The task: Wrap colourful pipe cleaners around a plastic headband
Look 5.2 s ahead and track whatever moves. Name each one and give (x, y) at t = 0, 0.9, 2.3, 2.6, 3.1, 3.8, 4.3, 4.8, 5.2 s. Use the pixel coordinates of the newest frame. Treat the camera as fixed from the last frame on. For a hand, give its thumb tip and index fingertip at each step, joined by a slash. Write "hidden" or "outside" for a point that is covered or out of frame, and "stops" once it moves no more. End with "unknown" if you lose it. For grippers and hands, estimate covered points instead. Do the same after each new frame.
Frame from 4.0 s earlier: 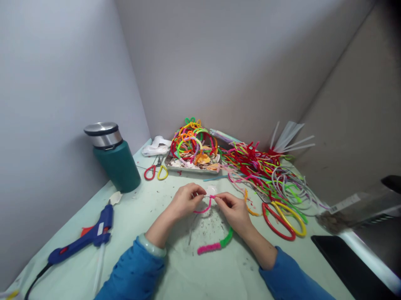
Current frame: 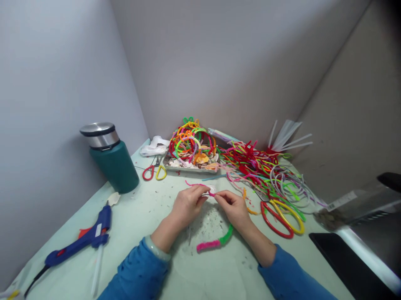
pink pipe cleaner: (204, 189) (209, 196) (204, 205) (206, 207) (206, 214) (202, 189) (201, 191) (206, 187) (205, 187)
left hand: (205, 197)/(211, 192) (206, 196)/(210, 197) (210, 197)/(208, 197) (210, 200)/(208, 197) (207, 207)/(210, 198) (211, 197)/(207, 201) (211, 194)/(203, 202) (206, 199)/(211, 196) (206, 197)/(212, 195)

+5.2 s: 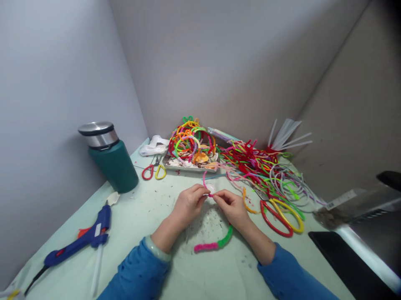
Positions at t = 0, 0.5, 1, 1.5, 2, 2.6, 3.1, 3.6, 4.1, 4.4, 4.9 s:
pink pipe cleaner: (205, 186) (208, 190) (211, 194) (210, 198) (209, 206) (208, 206) (214, 204) (207, 188) stops
left hand: (205, 197)/(212, 194) (206, 196)/(213, 195) (207, 196)/(213, 195) (208, 194)/(212, 195) (209, 195)/(211, 195) (203, 200)/(211, 193) (206, 198)/(208, 198) (210, 195)/(207, 201) (208, 191)/(204, 203) (205, 192)/(205, 194) (203, 196)/(210, 193)

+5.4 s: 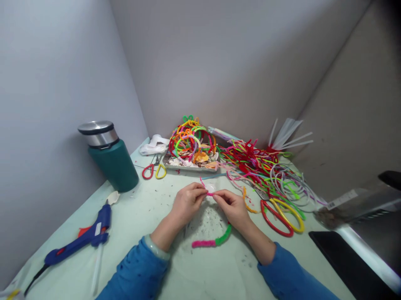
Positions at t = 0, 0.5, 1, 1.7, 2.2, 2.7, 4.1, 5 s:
pink pipe cleaner: (207, 192) (210, 194) (208, 197) (208, 202) (208, 201) (205, 194) (205, 190) (209, 194)
left hand: (205, 194)/(211, 193) (206, 194)/(208, 195) (209, 194)/(207, 197) (209, 194)/(206, 201) (204, 199)/(207, 197) (209, 195)/(204, 200) (203, 195)/(208, 191) (206, 194)/(206, 197)

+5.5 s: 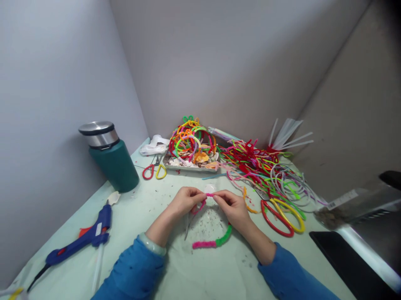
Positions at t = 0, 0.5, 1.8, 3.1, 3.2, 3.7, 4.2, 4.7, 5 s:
left hand: (210, 195)/(205, 202) (207, 201)/(207, 200) (209, 195)/(204, 200) (204, 196)/(211, 192) (205, 196)/(212, 192) (205, 195)/(209, 192) (206, 195)/(211, 195) (210, 195)/(208, 200) (210, 194)/(205, 205)

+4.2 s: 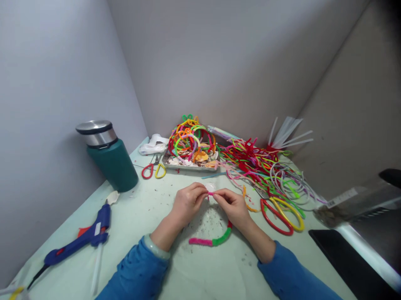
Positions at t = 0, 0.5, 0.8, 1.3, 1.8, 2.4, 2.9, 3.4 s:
left hand: (206, 194)/(211, 194) (209, 194)/(208, 199) (210, 193)/(204, 204) (202, 200)/(207, 198) (207, 197)/(206, 197) (209, 195)/(204, 201) (206, 190)/(204, 194) (203, 195)/(210, 191)

